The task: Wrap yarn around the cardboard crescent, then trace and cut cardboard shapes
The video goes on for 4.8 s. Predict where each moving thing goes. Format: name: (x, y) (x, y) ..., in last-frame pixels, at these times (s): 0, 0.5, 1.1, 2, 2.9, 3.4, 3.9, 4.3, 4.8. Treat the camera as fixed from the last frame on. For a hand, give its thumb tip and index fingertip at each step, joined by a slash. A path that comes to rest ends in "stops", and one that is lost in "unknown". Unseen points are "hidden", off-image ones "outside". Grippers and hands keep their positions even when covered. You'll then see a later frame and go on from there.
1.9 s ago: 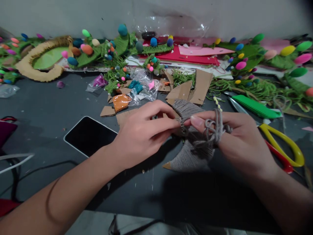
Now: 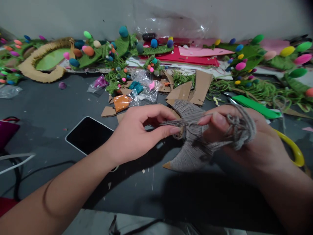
large bundle of grey yarn: (239, 129) (231, 130) (230, 131) (202, 137) (199, 136) (203, 139) (205, 139) (199, 140) (201, 141)
left hand: (181, 130)/(180, 126) (174, 133)/(183, 129) (177, 129)/(180, 123) (178, 134)/(185, 127) (179, 138)/(180, 137) (174, 135)/(177, 136) (170, 130)/(172, 134) (174, 135)/(175, 139) (174, 134)/(175, 139)
right hand: (206, 115)/(201, 123) (200, 120)/(195, 124) (200, 118)/(196, 123) (182, 133)/(180, 131) (180, 136)/(180, 133) (180, 138)/(182, 138) (182, 135)/(182, 132) (181, 139)/(180, 133) (184, 140)/(182, 137)

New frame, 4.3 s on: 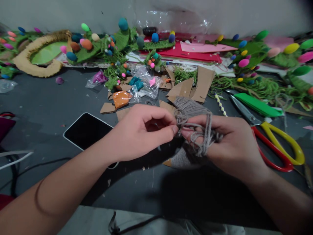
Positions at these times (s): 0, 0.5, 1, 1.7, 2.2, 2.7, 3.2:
large bundle of grey yarn: (202, 137) (204, 138) (204, 136) (211, 133) (237, 129) (249, 121) (283, 111)
left hand: (176, 131)/(177, 136) (176, 131)/(177, 136) (165, 116)/(165, 123) (177, 123)/(178, 123) (176, 122)/(171, 119) (173, 122)/(173, 119) (160, 119)/(166, 121)
right hand: (183, 136)/(181, 130) (186, 137)/(184, 134) (188, 134)/(186, 133) (186, 130)/(186, 128) (200, 119)/(198, 117) (212, 111)/(211, 112) (242, 93)/(236, 100)

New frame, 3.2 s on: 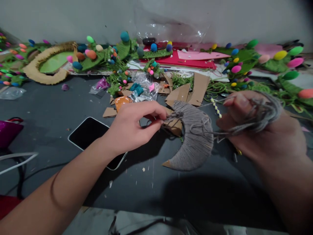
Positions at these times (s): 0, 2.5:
large bundle of grey yarn: (262, 114) (197, 144)
left hand: (158, 122)/(163, 124) (173, 131)/(166, 137)
right hand: (229, 98)/(225, 105) (175, 147)/(172, 128)

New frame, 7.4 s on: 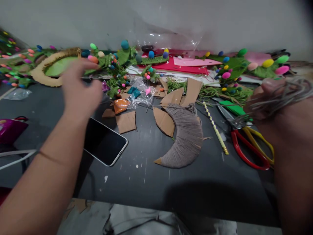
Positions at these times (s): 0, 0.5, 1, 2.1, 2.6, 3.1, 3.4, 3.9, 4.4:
large bundle of grey yarn: hidden hidden hidden (226, 93) (217, 108) (217, 98) hidden hidden (210, 98)
left hand: (105, 82)/(106, 70) (177, 109)/(176, 108) (149, 101)/(155, 104) (124, 108)/(132, 113) (166, 133)/(169, 118) (155, 117)/(156, 114) (151, 117)/(155, 114) (152, 122)/(150, 127) (151, 118)/(151, 114)

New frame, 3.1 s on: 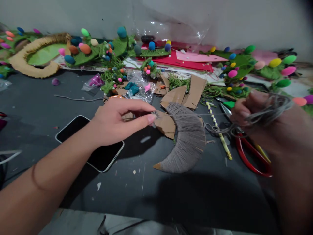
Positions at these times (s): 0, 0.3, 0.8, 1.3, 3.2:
large bundle of grey yarn: (271, 110) hidden hidden (220, 99) (213, 99)
left hand: (155, 118)/(156, 114) (151, 118)/(155, 114) (152, 124)/(149, 129) (150, 118)/(150, 114) (148, 113)/(155, 113)
right hand: (245, 93)/(258, 111) (256, 88)/(267, 110) (251, 68)/(271, 73) (223, 96)/(218, 89) unknown

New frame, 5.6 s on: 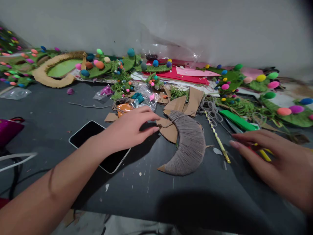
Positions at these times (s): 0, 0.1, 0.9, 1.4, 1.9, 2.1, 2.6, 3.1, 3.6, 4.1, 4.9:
small tangled length of grey yarn: (122, 106) (122, 106) (122, 106) (125, 106) (130, 101) (161, 118) (190, 124) (230, 113) (194, 129) (181, 134) (169, 118)
left hand: (158, 127)/(160, 122) (161, 129)/(162, 125) (165, 131)/(167, 129) (127, 103)/(123, 96) (129, 96)/(127, 97) (158, 113)/(155, 115) (153, 126)/(152, 131) unknown
right hand: (238, 145)/(234, 139) (226, 142)/(222, 137) (186, 138)/(180, 136) (216, 118)/(213, 106) (195, 129)/(191, 120) (180, 139)/(179, 116) (195, 124)/(193, 118) (226, 113)/(229, 107) (191, 132)/(189, 124) (184, 136)/(181, 130) (208, 117)/(205, 119)

